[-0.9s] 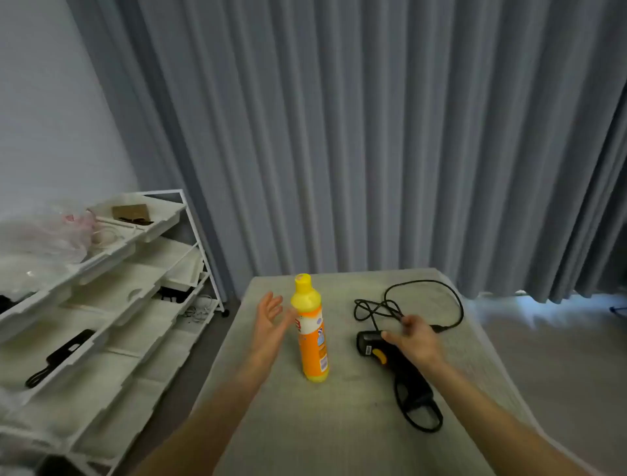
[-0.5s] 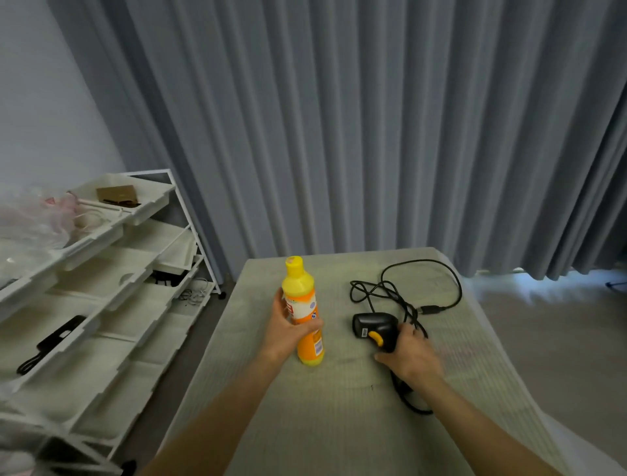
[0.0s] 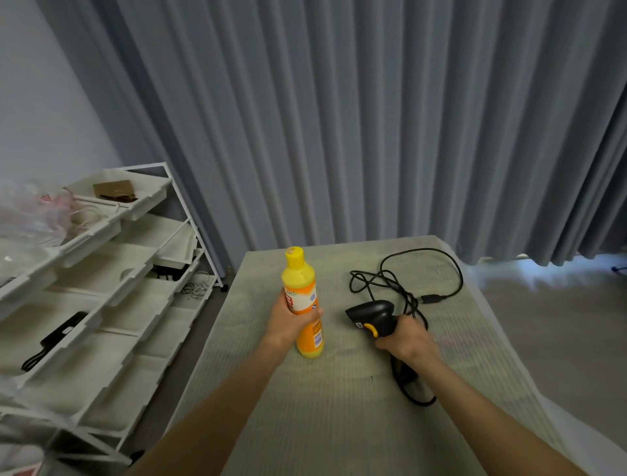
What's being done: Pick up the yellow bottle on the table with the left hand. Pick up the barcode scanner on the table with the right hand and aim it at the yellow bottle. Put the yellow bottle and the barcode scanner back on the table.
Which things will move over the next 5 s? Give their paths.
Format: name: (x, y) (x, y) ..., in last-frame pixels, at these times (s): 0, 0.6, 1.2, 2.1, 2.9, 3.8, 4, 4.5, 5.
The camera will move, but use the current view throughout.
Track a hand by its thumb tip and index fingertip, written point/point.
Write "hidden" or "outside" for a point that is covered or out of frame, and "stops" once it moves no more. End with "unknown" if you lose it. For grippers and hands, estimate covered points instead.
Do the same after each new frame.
yellow bottle with orange label: (304, 303) (292, 288) (292, 286) (293, 285) (300, 290) (306, 307) stops
black corded barcode scanner: (386, 331) (391, 330) (373, 341) (373, 341) (386, 331) (391, 329) (387, 332) (390, 337) (390, 336)
left hand: (323, 311)/(304, 291) (311, 290)/(294, 275) (310, 284)/(291, 270) (311, 284)/(291, 270) (320, 294)/(300, 276) (326, 318)/(308, 295) stops
right hand: (377, 344)/(387, 338) (370, 335)/(372, 334) (358, 358)/(358, 350) (359, 360)/(359, 354) (361, 337)/(368, 321) (375, 323)/(384, 323) (371, 326)/(380, 325) (375, 329)/(389, 325) (381, 327)/(394, 332)

